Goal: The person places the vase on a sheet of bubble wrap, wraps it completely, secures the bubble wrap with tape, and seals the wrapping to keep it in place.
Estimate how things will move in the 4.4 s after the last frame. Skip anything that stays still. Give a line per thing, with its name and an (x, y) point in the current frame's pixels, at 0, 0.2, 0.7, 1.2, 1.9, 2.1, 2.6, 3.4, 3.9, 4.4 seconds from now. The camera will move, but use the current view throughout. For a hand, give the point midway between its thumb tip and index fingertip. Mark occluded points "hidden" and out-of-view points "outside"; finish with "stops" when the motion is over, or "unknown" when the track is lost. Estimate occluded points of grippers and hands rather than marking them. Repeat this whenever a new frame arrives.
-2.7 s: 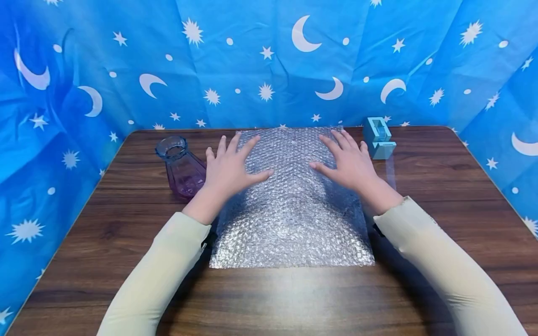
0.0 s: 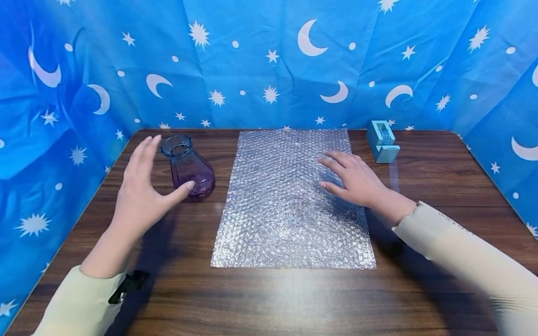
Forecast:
purple and blue glass vase: (188, 170) (188, 170) (188, 170) (188, 170) (188, 170) (188, 170) (189, 169) (190, 168) (192, 167) (187, 156)

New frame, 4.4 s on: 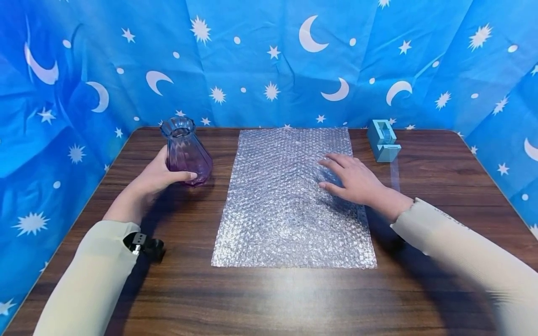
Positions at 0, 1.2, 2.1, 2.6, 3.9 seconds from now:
purple and blue glass vase: (187, 154) (203, 152) (224, 148) (234, 150) (258, 146)
left hand: (181, 158) (193, 154) (210, 151) (218, 154) (236, 149)
right hand: (308, 174) (310, 163) (311, 139) (296, 129) (262, 147)

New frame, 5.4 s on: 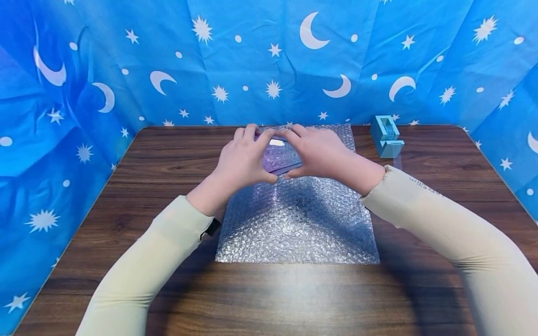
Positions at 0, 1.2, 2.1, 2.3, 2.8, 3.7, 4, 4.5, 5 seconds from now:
purple and blue glass vase: (284, 153) (292, 156) (304, 177) (306, 182) (311, 193) (314, 204) (313, 207) (316, 211) (316, 212)
left hand: (265, 156) (271, 158) (283, 179) (284, 184) (290, 194) (292, 205) (292, 208) (293, 211) (294, 212)
right hand: (270, 157) (280, 158) (293, 178) (294, 184) (299, 194) (302, 205) (301, 207) (302, 211) (303, 212)

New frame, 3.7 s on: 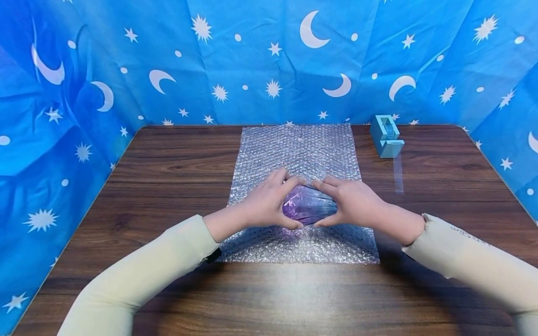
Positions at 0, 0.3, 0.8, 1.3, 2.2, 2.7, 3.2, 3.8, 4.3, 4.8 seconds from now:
left hand: (292, 204) (292, 207) (293, 211) (294, 212) (294, 211) (292, 209) (263, 219) (257, 249) (258, 248) (262, 242)

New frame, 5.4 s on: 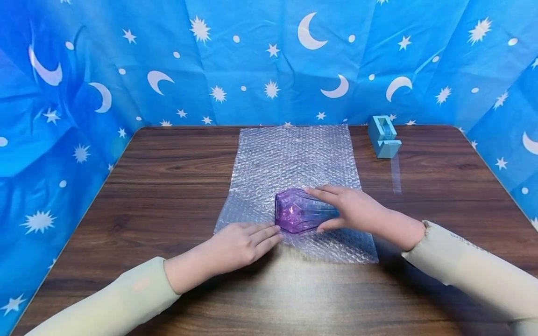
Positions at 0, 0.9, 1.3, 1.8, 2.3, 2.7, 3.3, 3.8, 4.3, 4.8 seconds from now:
purple and blue glass vase: (308, 210) (306, 210) (306, 209) (306, 209) (305, 207) (306, 207) (308, 206) (308, 202) (308, 200) (307, 196)
left hand: (263, 236) (272, 232) (279, 237) (278, 235) (271, 221) (282, 208) (284, 204) (282, 198) (281, 192) (281, 188)
right hand: (299, 209) (297, 207) (297, 208) (297, 207) (296, 206) (297, 205) (298, 203) (297, 222) (290, 255) (292, 229)

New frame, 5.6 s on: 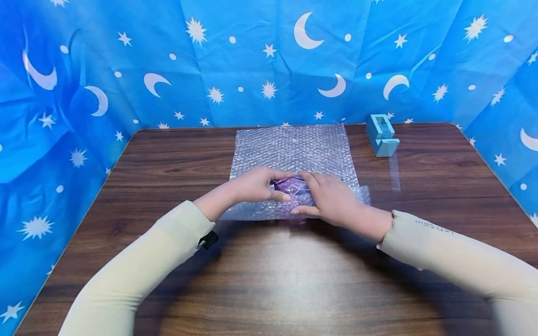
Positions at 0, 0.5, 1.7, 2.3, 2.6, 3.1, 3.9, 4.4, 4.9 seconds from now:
left hand: (281, 185) (280, 184) (284, 199) (286, 202) (285, 197) (281, 192) (280, 195) (281, 192) (280, 190)
right hand: (285, 189) (284, 185) (284, 181) (284, 180) (284, 174) (283, 170) (284, 171) (283, 197) (280, 191)

